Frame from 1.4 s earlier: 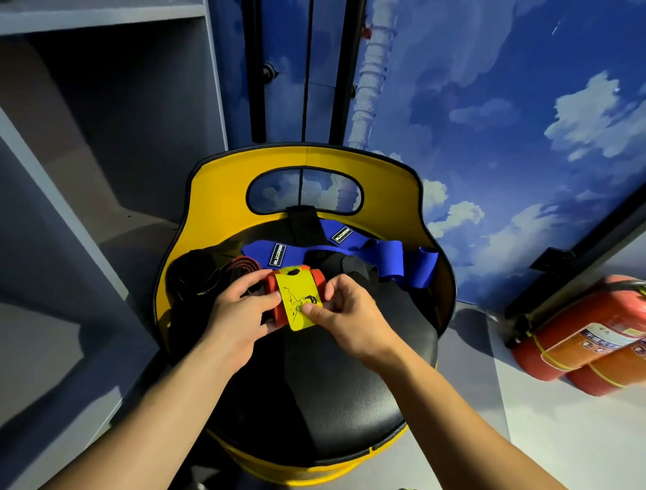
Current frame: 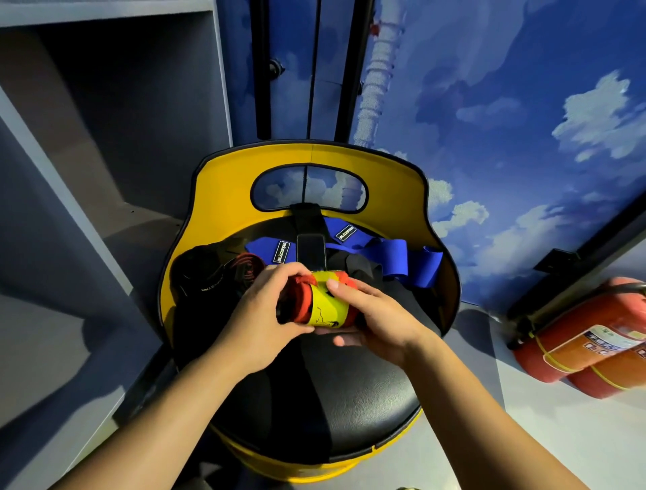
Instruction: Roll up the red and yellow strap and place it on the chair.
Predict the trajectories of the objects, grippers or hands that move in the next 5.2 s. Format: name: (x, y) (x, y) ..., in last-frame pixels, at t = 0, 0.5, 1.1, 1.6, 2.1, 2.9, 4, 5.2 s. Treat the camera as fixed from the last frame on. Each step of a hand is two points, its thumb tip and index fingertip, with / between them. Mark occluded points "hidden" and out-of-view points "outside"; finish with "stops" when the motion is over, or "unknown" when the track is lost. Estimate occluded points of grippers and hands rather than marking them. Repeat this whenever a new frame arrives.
red and yellow strap: (323, 300) (320, 299) (319, 307) (306, 287) (316, 290) (314, 290) (310, 336) (300, 331)
left hand: (313, 328)/(310, 271) (307, 288)/(303, 269) (308, 301)/(304, 276) (294, 286)/(285, 263) (301, 275)/(296, 265) (313, 297)/(302, 254) (280, 336)/(288, 318) (291, 352)/(287, 330)
right hand: (327, 282)/(316, 282) (316, 309)/(325, 273) (341, 260)/(330, 262) (313, 291)/(333, 281) (316, 286)/(323, 256) (323, 283)/(318, 268) (300, 365)/(330, 328) (290, 355)/(307, 308)

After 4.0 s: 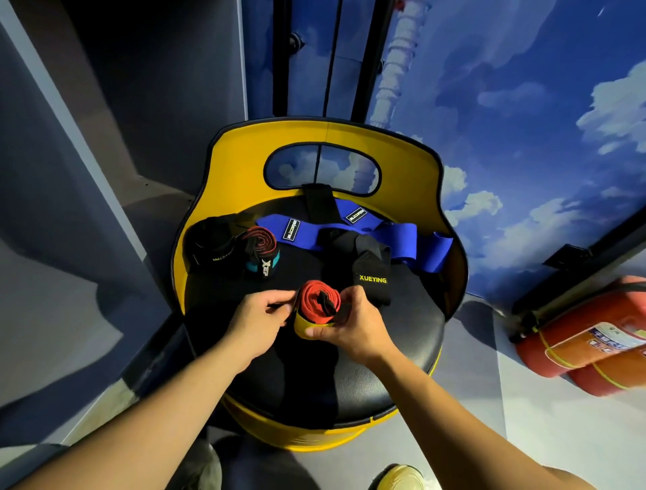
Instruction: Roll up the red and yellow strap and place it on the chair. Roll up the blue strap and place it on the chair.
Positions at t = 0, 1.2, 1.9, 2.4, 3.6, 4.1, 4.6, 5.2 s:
red and yellow strap: (317, 307) (308, 307) (312, 300) (253, 288) (236, 266) (233, 261) (234, 270) (234, 270)
blue strap: (305, 233) (305, 233) (305, 233) (305, 233) (305, 233) (305, 233) (305, 233) (349, 225)
left hand: (287, 308)/(296, 291) (297, 324)/(295, 303) (302, 321)/(291, 284) (249, 311)/(231, 278) (229, 280)/(208, 255) (238, 279)/(229, 275) (317, 294)/(322, 299) (344, 232)/(343, 234)
right hand: (306, 335)/(337, 303) (296, 326)/(315, 283) (307, 326)/(329, 290) (246, 313)/(269, 274) (232, 286)/(249, 258) (252, 286)/(264, 266) (340, 300)/(343, 303) (369, 233)/(368, 230)

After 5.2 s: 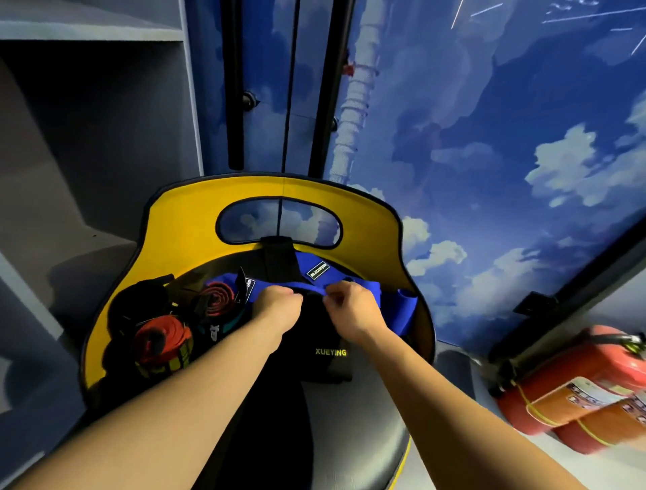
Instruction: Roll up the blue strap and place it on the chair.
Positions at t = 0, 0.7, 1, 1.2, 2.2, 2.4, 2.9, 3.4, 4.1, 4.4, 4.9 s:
blue strap: (303, 289) (276, 280) (321, 280) (339, 277) (394, 218) (432, 260) hidden outside (273, 433) (279, 408) (277, 368)
blue strap: (325, 273) (325, 273) (325, 273) (325, 273) (325, 273) (325, 273) (325, 273) (325, 273) (325, 273) (325, 273) (367, 288)
left hand: (299, 296)/(298, 298) (281, 294)/(281, 289) (289, 270)/(292, 281) (299, 238)/(305, 242) (389, 78)/(393, 33) (413, 14)/outside unknown
right hand: (326, 298)/(325, 293) (293, 281)/(293, 282) (315, 249)/(315, 249) (336, 237)/(334, 238) (494, 36)/(472, 37) outside unknown

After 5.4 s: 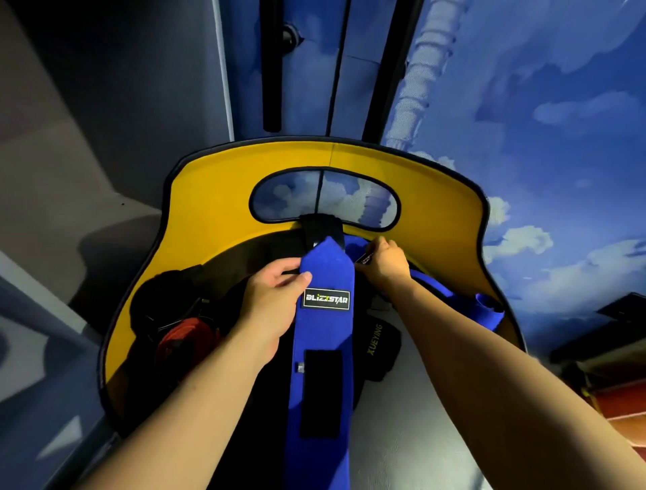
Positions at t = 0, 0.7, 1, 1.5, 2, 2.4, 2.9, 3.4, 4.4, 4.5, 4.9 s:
blue strap: (322, 374) (326, 415) outside hidden hidden hidden hidden hidden hidden hidden outside
blue strap: (424, 283) (420, 294) (463, 320) outside hidden hidden hidden hidden outside outside outside
left hand: (308, 273)/(306, 260) (311, 283)/(306, 265) (339, 309)/(327, 283) unknown
right hand: (350, 265)/(372, 247) (407, 228)/(411, 221) (523, 248)/(523, 246) unknown

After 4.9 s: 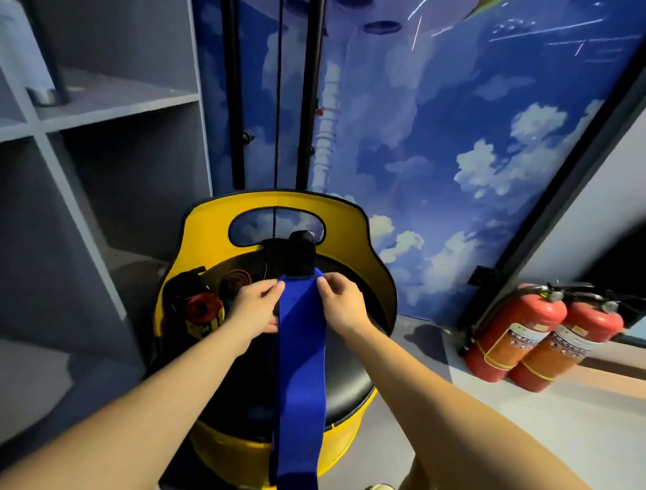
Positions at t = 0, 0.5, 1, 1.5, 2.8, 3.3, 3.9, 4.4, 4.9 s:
blue strap: (301, 364) (294, 334) (290, 323) (289, 323) (288, 320) (288, 321) (288, 324) (288, 326) (288, 330)
blue strap: (280, 394) (277, 356) (298, 403) (292, 385) (290, 361) (289, 374) (271, 338) stops
left hand: (283, 282)/(281, 278) (269, 254)/(270, 257) (270, 240)/(270, 247) (269, 257)/(275, 256) (274, 371)/(278, 361) (271, 364)/(279, 379) (279, 385)/(271, 382) (280, 382)/(270, 384) (279, 409)/(284, 398)
right hand: (319, 276)/(313, 281) (296, 253)/(297, 258) (299, 258)/(294, 254) (302, 264)/(301, 255) (308, 361)/(309, 350) (311, 350)/(305, 374) (310, 362)/(300, 375) (309, 383)/(299, 382) (308, 404)/(303, 397)

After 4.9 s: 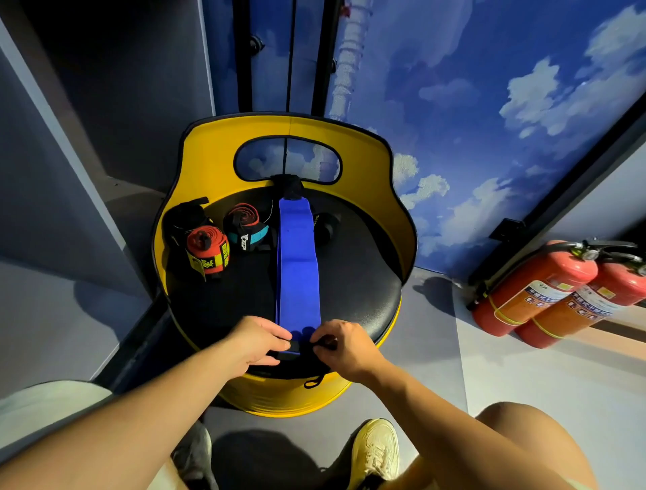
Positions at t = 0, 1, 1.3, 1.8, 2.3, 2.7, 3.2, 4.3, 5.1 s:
left hand: (286, 348)/(291, 338) (292, 363)/(290, 350) (294, 351)/(292, 340) (296, 354)/(295, 335) (292, 338)/(292, 325) (288, 335)/(288, 320) (285, 323)/(275, 314) (285, 325)/(283, 312) (289, 317)/(280, 304)
right hand: (315, 346)/(311, 339) (308, 362)/(311, 349) (307, 354)/(308, 341) (307, 348)/(306, 337) (307, 346)/(302, 331) (306, 332)/(303, 320) (312, 320)/(315, 310) (308, 319)/(310, 304) (308, 321)/(309, 300)

